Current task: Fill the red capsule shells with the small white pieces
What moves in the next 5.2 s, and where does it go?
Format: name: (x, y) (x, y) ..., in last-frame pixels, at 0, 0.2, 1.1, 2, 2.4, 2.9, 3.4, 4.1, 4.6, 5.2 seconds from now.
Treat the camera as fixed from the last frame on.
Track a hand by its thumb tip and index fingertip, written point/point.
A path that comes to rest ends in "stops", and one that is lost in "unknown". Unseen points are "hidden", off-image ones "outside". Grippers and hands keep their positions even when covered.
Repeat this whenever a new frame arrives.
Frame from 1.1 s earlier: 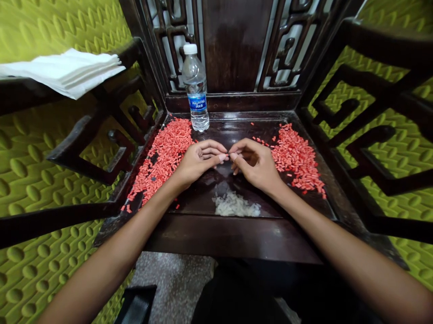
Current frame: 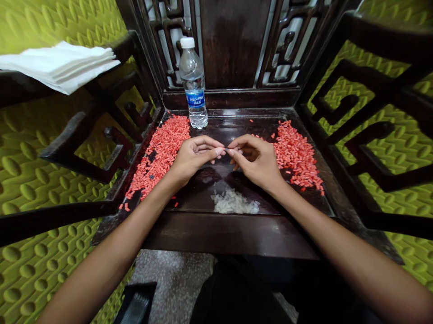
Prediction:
red capsule shell: (225, 149) (226, 150) (227, 150) (227, 150) (227, 151) (227, 152) (226, 150) (248, 143) hidden hidden
left hand: (226, 152)/(223, 149) (227, 152)/(223, 150) (228, 153)/(223, 151) (228, 153)/(223, 151) (229, 155)/(224, 153) (231, 156)/(225, 154) (230, 154)/(223, 151) (211, 143)/(213, 139) (192, 149)/(193, 148) (179, 150)/(174, 146)
right hand: (224, 153)/(229, 151) (224, 152)/(229, 153) (226, 150)/(229, 153) (225, 151)/(230, 155) (227, 152)/(231, 157) (224, 152)/(228, 158) (224, 152)/(229, 155) (251, 145)/(249, 146) (279, 136)/(274, 132) (222, 190)/(220, 188)

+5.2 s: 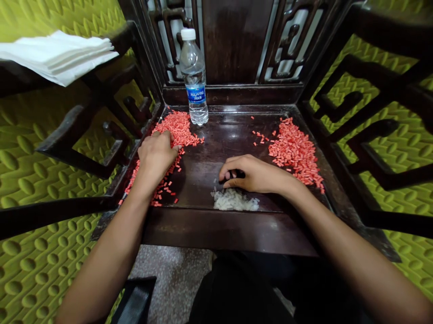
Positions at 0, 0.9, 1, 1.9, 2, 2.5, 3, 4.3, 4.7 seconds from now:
left hand: (179, 146)/(173, 142) (197, 152)/(198, 145) (202, 154)/(206, 150) (205, 153)/(209, 151) (205, 152)/(208, 151) (205, 151)/(208, 151) (206, 151)/(211, 151) (203, 146)/(206, 145) (237, 174)/(241, 169)
right hand: (222, 186)/(220, 185) (224, 179)/(219, 184) (225, 180)/(219, 184) (227, 159)/(228, 148) (232, 157)/(227, 150) (222, 154)/(225, 136) (216, 160)/(211, 145) unknown

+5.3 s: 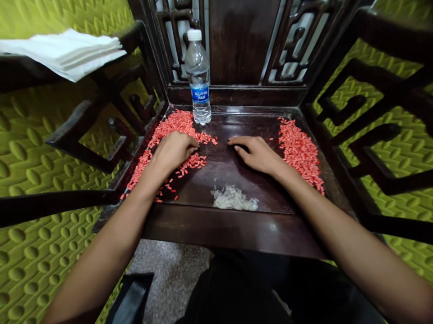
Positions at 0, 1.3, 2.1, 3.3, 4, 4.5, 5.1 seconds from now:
small white piece: hidden hidden hidden hidden (226, 157) (227, 145) (226, 148)
left hand: (195, 149)/(200, 149) (204, 156)/(201, 157) (208, 150)/(206, 151) (215, 149)/(215, 150) (225, 145)/(221, 145) (226, 142)/(219, 146) (230, 150)/(224, 150)
right hand: (236, 148)/(225, 145) (215, 178)/(215, 177) (223, 185)/(215, 192) (221, 187)/(224, 192) (223, 163)/(228, 163) (222, 147)/(228, 151) (226, 147)/(224, 151)

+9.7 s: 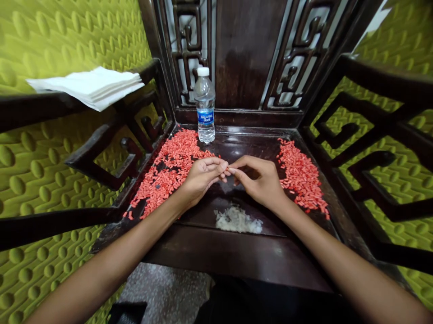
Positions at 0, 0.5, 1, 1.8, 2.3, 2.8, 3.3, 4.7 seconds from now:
red capsule shell: (227, 168) (227, 168) (243, 154) hidden hidden hidden hidden hidden
left hand: (232, 163)/(227, 167) (235, 163)/(227, 167) (228, 155)/(221, 160) (206, 163)/(208, 165) (205, 169)/(203, 168) (205, 164)/(202, 166) (208, 158)/(208, 160) (164, 228)/(176, 221)
right hand: (229, 168)/(227, 172) (228, 167)/(228, 172) (245, 155)/(244, 158) (288, 150)/(285, 148) (224, 206)/(222, 206) (225, 209)/(227, 213) (224, 212)/(226, 216) (283, 225)/(283, 219)

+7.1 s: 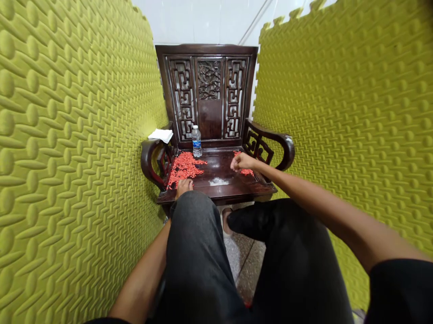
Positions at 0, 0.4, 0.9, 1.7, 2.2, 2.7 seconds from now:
left hand: (196, 182)/(193, 177) (196, 182)/(193, 176) (197, 186)/(195, 180) (198, 185)/(194, 188) (200, 185)/(198, 188) unknown
right hand: (228, 162)/(228, 162) (234, 175)/(233, 174) (236, 178)/(235, 177) (236, 180)/(237, 183) (239, 178)/(240, 181) unknown

